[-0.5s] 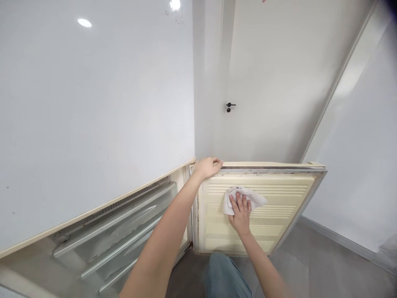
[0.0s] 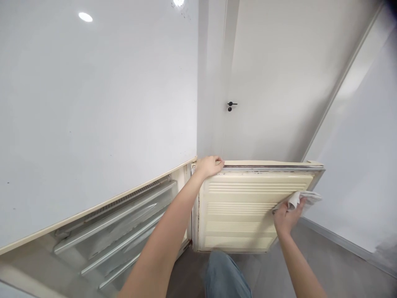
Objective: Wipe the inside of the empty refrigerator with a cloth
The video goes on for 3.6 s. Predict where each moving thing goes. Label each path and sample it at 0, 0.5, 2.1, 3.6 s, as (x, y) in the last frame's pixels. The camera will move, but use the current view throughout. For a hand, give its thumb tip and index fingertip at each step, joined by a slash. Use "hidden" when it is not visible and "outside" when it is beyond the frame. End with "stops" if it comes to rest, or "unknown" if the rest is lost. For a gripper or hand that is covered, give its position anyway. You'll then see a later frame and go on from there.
white cleaning cloth: (301, 199) (239, 203) (284, 214) (287, 215)
right hand: (283, 203)/(303, 198) (227, 214)/(229, 201) (267, 214)/(282, 211) (271, 213)/(281, 210)

